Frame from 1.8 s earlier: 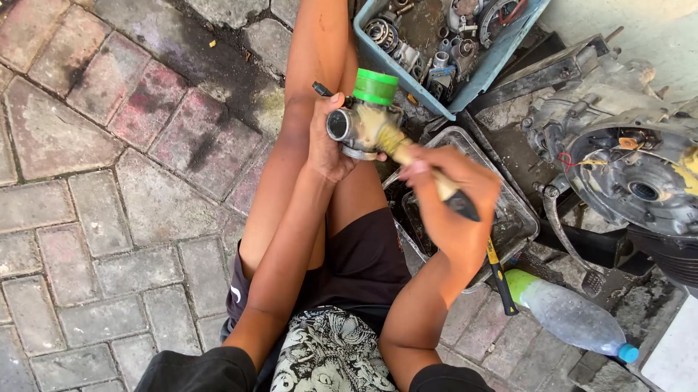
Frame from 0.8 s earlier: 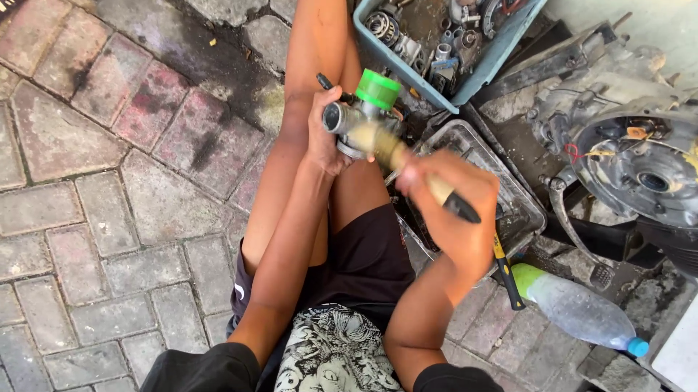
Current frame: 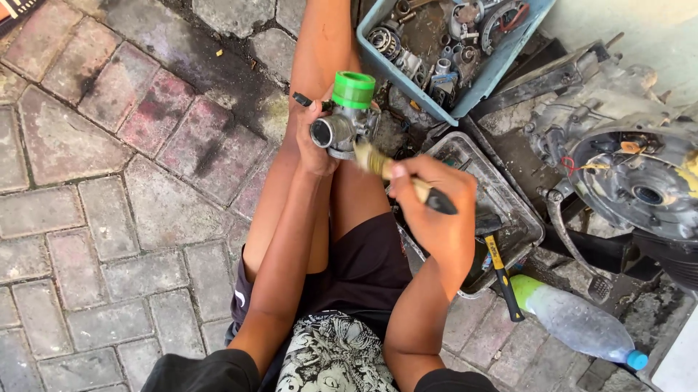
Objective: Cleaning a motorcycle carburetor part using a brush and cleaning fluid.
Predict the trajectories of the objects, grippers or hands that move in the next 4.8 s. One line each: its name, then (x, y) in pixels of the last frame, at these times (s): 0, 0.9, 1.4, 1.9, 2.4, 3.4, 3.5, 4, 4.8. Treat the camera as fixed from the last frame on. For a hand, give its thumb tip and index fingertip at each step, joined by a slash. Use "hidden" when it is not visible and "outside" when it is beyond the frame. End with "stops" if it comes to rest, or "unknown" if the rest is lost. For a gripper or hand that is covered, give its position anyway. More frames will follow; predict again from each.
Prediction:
metal carburetor with green ring: (348, 118) (351, 110) (345, 110) (338, 108) (324, 103) (333, 104) (336, 103) (349, 108) (363, 114)
wooden paintbrush with black tip: (404, 179) (415, 177) (423, 162) (397, 164) (374, 165) (377, 159) (373, 159) (383, 148) (367, 146)
plastic bottle with blue cap: (577, 320) (577, 320) (577, 320) (577, 320) (577, 320) (577, 320) (577, 320) (577, 320) (590, 325)
left hand: (318, 98)/(335, 75) (311, 113)/(323, 104) (303, 94)/(350, 92) (294, 103)/(340, 93) (277, 91)/(325, 87) (290, 99)/(349, 82) (296, 101)/(352, 84) (316, 105)/(365, 93) (337, 112)/(379, 101)
right hand: (404, 169)/(389, 179) (414, 168)/(403, 175) (424, 151)/(410, 154) (397, 157)/(384, 164) (361, 172)/(356, 165) (362, 171)/(352, 152) (353, 171)/(346, 145) (362, 161)/(398, 134) (591, 316)/(588, 328)

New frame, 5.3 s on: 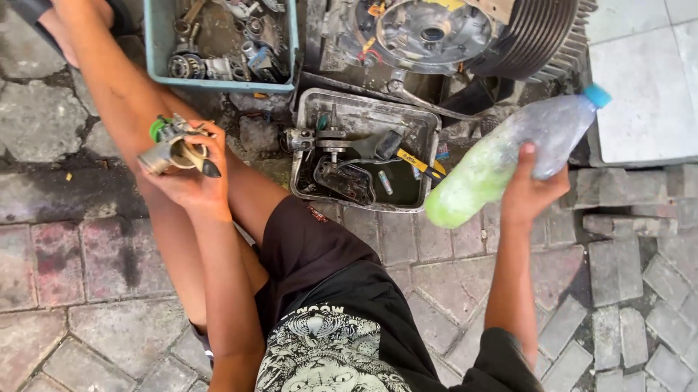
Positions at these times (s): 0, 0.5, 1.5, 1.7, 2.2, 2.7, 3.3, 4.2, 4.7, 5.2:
metal carburetor with green ring: (172, 145) (160, 144) (183, 139) (186, 140) (217, 134) (261, 134) (267, 141) (262, 139) (269, 140) (271, 138)
wooden paintbrush with black tip: (197, 159) (191, 161) (229, 163) (232, 165) (262, 162) (299, 167) (304, 173) (297, 167) (304, 169) (299, 165)
plastic bottle with blue cap: (518, 155) (485, 155) (486, 170) (382, 184) (340, 170) (353, 166) (373, 169) (366, 173) (371, 180) (475, 177)
left hand: (143, 157)/(175, 123) (133, 146)/(179, 116) (150, 148)/(183, 118) (152, 149)/(191, 118) (182, 141)/(222, 111) (228, 133)/(264, 129) (236, 140)/(273, 140) (226, 136)/(269, 133) (236, 132)/(274, 135) (240, 134)/(283, 128)
right hand: (528, 143)/(547, 136) (489, 153)/(506, 145) (497, 178)/(561, 185) (386, 177)/(403, 162) (349, 173)/(329, 122) (364, 167)/(334, 124) (384, 158)/(357, 133) (384, 165)/(364, 134) (391, 176)/(367, 143) (487, 178)/(515, 170)

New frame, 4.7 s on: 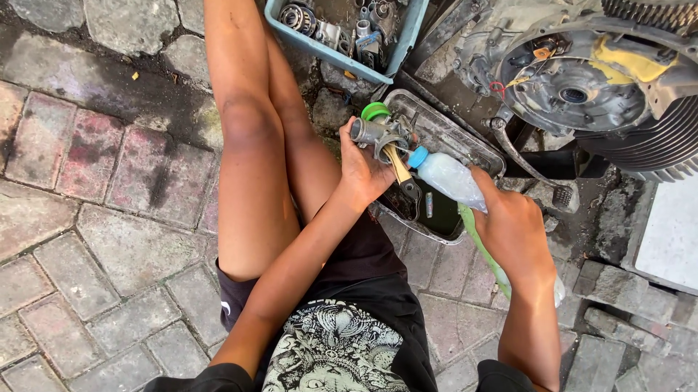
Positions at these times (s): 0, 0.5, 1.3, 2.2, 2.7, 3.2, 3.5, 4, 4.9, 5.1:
metal carburetor with green ring: (380, 131) (373, 127) (382, 122) (380, 128) (358, 111) (324, 95) (340, 104) (336, 108) (329, 104) (328, 104)
wooden paintbrush with black tip: (400, 171) (387, 163) (392, 157) (393, 164) (384, 164) (373, 160) (388, 165) (377, 165) (390, 171) (393, 171)
plastic bottle with blue cap: (477, 212) (557, 246) (595, 227) (567, 245) stops
left hand: (354, 111)/(385, 127) (349, 112)/(386, 122) (354, 106)/(399, 112) (354, 113)/(396, 123) (331, 92)/(362, 97) (286, 81)/(326, 86) (304, 99)/(338, 103) (304, 98)/(341, 98) (291, 87)/(337, 84) (298, 84)/(335, 87)
right hand: (481, 212)/(474, 172) (560, 248)/(596, 253) (610, 229)/(630, 259) (537, 249)/(535, 261) (368, 151)/(367, 142) (360, 153)/(358, 167) (389, 159)/(381, 175) (373, 157)/(368, 172) (384, 162)/(385, 166) (390, 163)/(386, 167)

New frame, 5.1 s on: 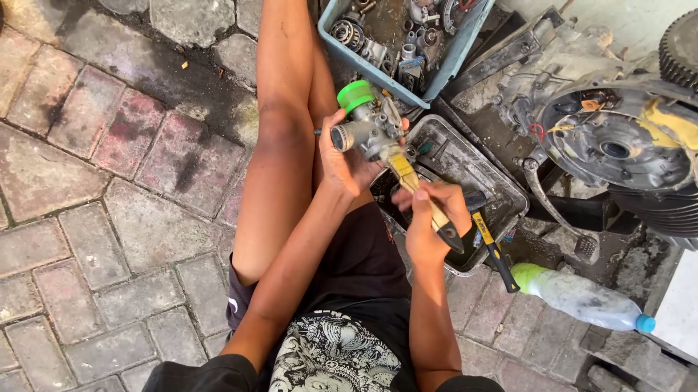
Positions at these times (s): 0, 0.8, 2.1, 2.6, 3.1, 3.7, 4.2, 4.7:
wooden paintbrush with black tip: (422, 197) (402, 202) (404, 206) (430, 201) (434, 206) (439, 187) (433, 190) (420, 178)
left hand: (344, 100)/(378, 108) (343, 111)/(361, 116) (351, 107)/(378, 107) (355, 115)/(380, 121) (360, 113)/(383, 116) (353, 131)/(365, 127) (353, 133)/(362, 118) (353, 129)/(349, 98)
right hand: (420, 189)/(415, 192) (395, 196)/(397, 200) (395, 204)/(400, 202) (429, 197)/(426, 195) (439, 201)/(433, 201) (448, 180)/(433, 183) (441, 181)/(426, 187) (415, 173)/(413, 176)

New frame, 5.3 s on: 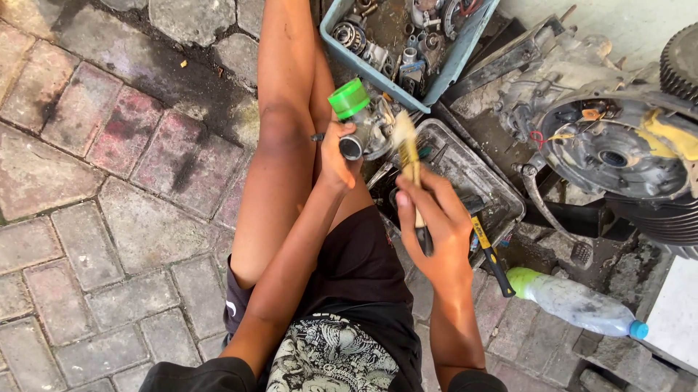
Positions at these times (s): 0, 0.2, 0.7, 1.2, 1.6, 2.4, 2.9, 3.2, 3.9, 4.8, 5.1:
metal carburetor with green ring: (361, 122) (364, 127) (379, 136) (384, 142) (389, 137) (384, 140) (380, 155) (383, 155) (391, 131) (385, 130) (385, 129)
wooden paintbrush with black tip: (413, 180) (379, 191) (449, 191) (443, 182) (430, 197) (443, 184) (462, 185) (480, 184) (428, 196) (440, 180) (444, 202)
left hand: (353, 131)/(347, 100) (362, 125)/(355, 91) (371, 138)/(367, 97) (373, 134)/(374, 101) (362, 146)/(379, 114) (358, 134)/(361, 110) (370, 168)/(338, 118) (366, 173)/(359, 112) (362, 102)/(388, 97) (382, 124)/(381, 109) (398, 119)/(375, 100)
right hand: (405, 195)/(397, 182) (372, 215)/(359, 198) (447, 177)/(437, 162) (432, 174)/(429, 171) (407, 188)/(405, 188) (422, 177)/(423, 178) (451, 170)/(449, 188) (479, 159)/(459, 170) (432, 180)/(416, 179) (449, 171)/(426, 173) (443, 192)/(429, 193)

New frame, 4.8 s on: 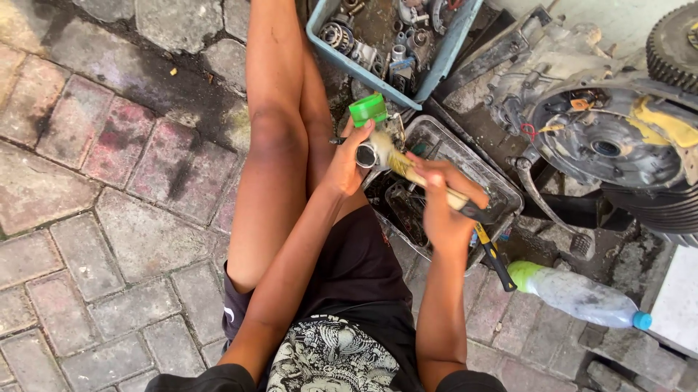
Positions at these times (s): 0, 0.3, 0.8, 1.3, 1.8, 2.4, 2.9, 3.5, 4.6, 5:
metal carburetor with green ring: (374, 131) (372, 129) (368, 133) (359, 127) (375, 136) (381, 137) (373, 137) (373, 135) (373, 141) (362, 134)
wooden paintbrush with black tip: (426, 180) (431, 201) (422, 198) (422, 197) (420, 201) (409, 190) (400, 192) (402, 197) (446, 196) (424, 195)
left hand: (371, 124)/(370, 109) (384, 119)/(362, 100) (386, 139)/(359, 119) (384, 134)/(349, 121) (354, 125)/(353, 122) (367, 111)/(387, 119) (358, 110)/(377, 126) (358, 113)/(367, 120) (366, 148)/(371, 136) (343, 130)/(365, 115)
right hand: (434, 170)/(413, 173) (428, 192)/(416, 194) (416, 174)/(402, 182) (410, 183)/(401, 194) (411, 191)/(402, 196) (397, 183)/(393, 179) (386, 188)/(385, 177) (387, 182)/(384, 189) (459, 190)/(436, 187) (428, 189)/(409, 195)

